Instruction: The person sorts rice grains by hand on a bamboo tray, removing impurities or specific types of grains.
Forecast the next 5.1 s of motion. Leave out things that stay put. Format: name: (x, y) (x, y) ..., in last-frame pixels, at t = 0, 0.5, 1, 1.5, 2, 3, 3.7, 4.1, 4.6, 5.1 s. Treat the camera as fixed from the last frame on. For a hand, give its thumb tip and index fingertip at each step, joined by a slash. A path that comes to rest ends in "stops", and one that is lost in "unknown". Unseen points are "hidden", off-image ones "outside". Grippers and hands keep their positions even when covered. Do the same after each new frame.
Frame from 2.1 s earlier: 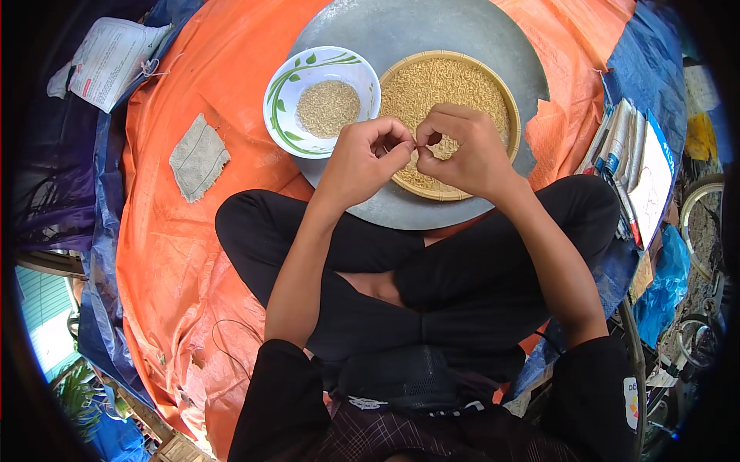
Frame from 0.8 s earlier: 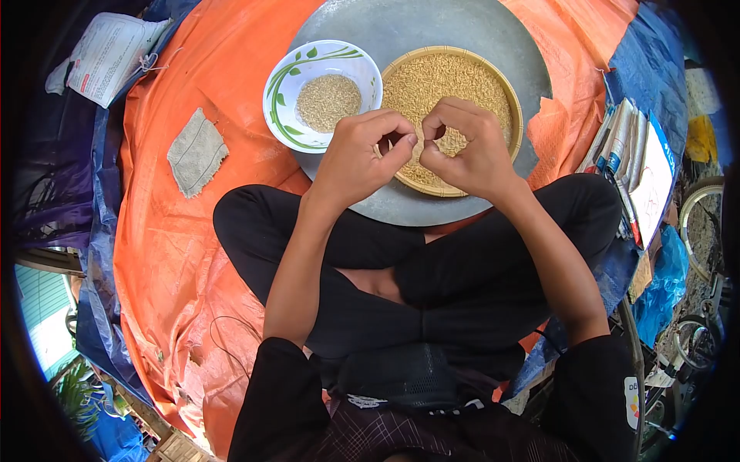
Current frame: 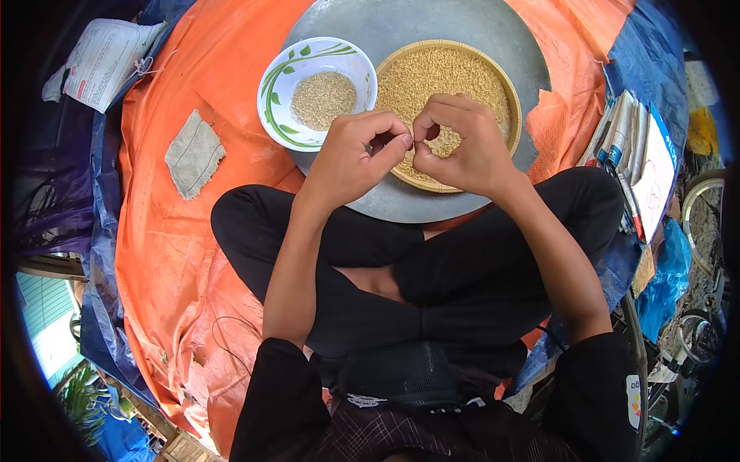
rice grain: (413, 142) (416, 144) hidden hidden hidden hidden (436, 145) hidden hidden hidden
left hand: (405, 140)/(401, 141) (412, 139)/(406, 153) (407, 141)/(409, 158) (396, 151)/(379, 164) (410, 160)/(407, 171) (434, 170)/(430, 167) (396, 175)/(391, 172) (405, 164)/(396, 160) (406, 161)/(408, 161) (405, 116)/(408, 113)
right hand: (418, 146)/(423, 140) (423, 146)/(428, 141) (420, 150)/(425, 146) (415, 166)/(419, 163) (432, 111)/(379, 130) (447, 101)/(373, 121) (470, 81)/(383, 93) (307, 24)/(299, 22) (437, 85)/(434, 74) (440, 106)/(439, 94)

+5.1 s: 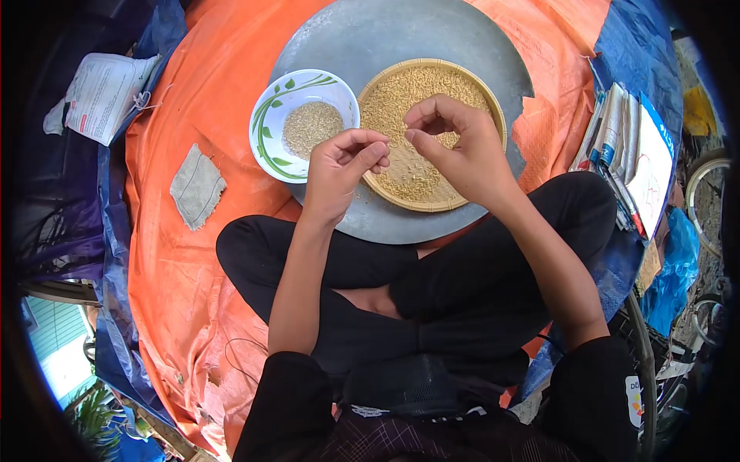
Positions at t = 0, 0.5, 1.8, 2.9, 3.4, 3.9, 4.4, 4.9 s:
rice grain: (391, 142) (388, 152) (395, 162) (377, 154) (412, 175) hidden hidden hidden
left hand: (382, 146)/(385, 142) (378, 147)/(384, 147) (388, 166)/(385, 163) (370, 152)/(374, 154) (405, 176)/(406, 171) (413, 185)/(411, 182) stops
right hand: (411, 134)/(410, 122) (397, 160)/(399, 150) (402, 167)/(408, 161) (394, 177)/(403, 179) (418, 131)/(368, 146) (422, 129)/(360, 145) (418, 146)/(360, 157) (417, 149)/(360, 160)

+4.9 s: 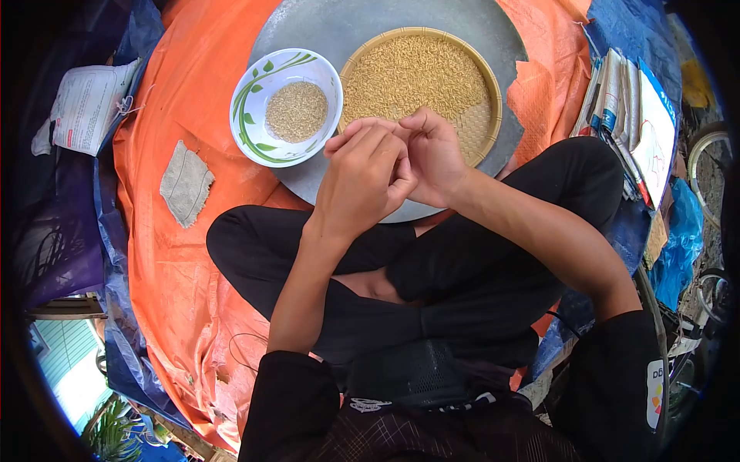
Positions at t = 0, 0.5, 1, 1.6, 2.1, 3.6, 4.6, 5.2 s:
rice grain: hidden hidden hidden hidden (380, 112) (379, 135) (380, 150) hidden
left hand: (399, 161)/(397, 154) (339, 181)/(333, 181) (397, 157)/(398, 159) (389, 123)/(386, 115) (373, 116)/(374, 109) (372, 141)/(367, 135) (373, 153)/(369, 150) (360, 155)/(365, 164)
right hand: (403, 118)/(342, 134) (416, 67)/(342, 99) (246, 53)/(261, 31) (381, 102)/(382, 87) (385, 115)/(382, 118) (389, 138)/(391, 127) (390, 150)/(390, 141) (390, 158)/(390, 153)

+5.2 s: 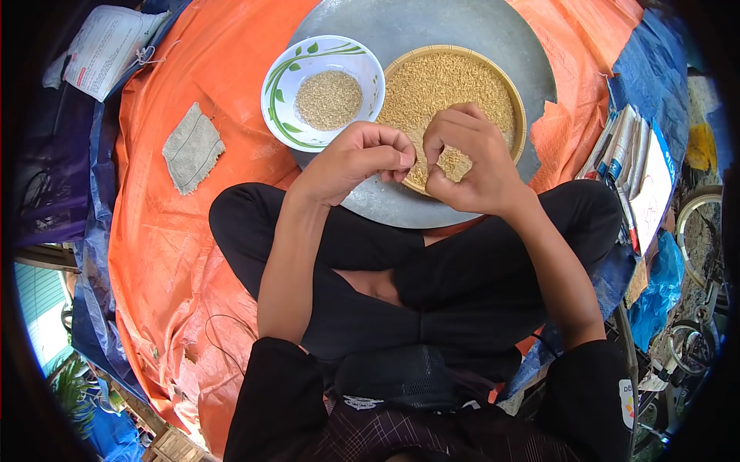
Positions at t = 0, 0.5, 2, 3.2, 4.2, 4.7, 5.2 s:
left hand: (407, 157)/(408, 167) (423, 173)/(420, 172) (385, 163)/(369, 174) (428, 143)/(424, 142) (417, 124)/(417, 125) (418, 129)/(414, 130) (415, 133)/(413, 141)
right hand: (435, 166)/(439, 162) (443, 112)/(389, 127) (470, 91)/(396, 96) (450, 95)/(453, 79) (429, 134)/(434, 125) (434, 135)/(440, 129) (425, 137)/(432, 133)

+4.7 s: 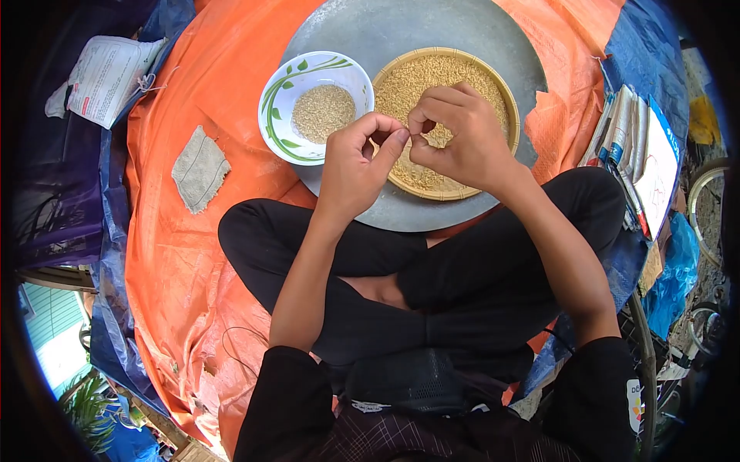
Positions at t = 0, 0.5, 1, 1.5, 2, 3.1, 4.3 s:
left hand: (403, 133)/(399, 135) (400, 137)/(401, 146) (379, 143)/(382, 159) (358, 157)/(351, 166) (341, 189)/(338, 185) (347, 163)/(340, 165) (350, 161)/(343, 165)
right hand: (418, 138)/(422, 132) (409, 141)/(415, 136) (408, 157)/(410, 150) (401, 150)/(402, 153) (416, 174)/(410, 168) (426, 186)/(420, 175) (426, 190)/(420, 187)

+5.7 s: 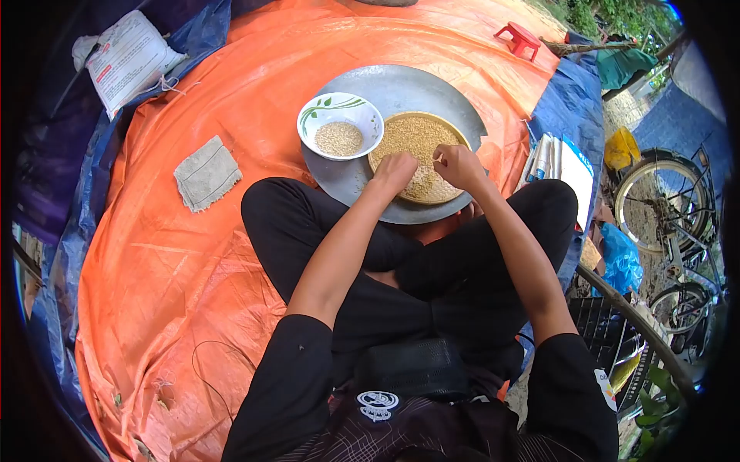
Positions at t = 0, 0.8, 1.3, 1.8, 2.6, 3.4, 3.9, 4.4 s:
left hand: (403, 170)/(405, 170) (411, 172)/(407, 170) (407, 183)/(405, 185) (420, 153)/(417, 149) (425, 139)/(429, 129) (423, 144)/(432, 129) (427, 142)/(441, 113) (432, 141)/(439, 114)
right hand: (436, 165)/(437, 159) (431, 151)/(431, 130) (429, 158)/(431, 148) (430, 147)/(430, 140) (435, 143)/(436, 138) (433, 149)/(435, 144) (435, 148)/(436, 145) (439, 147)/(441, 143)

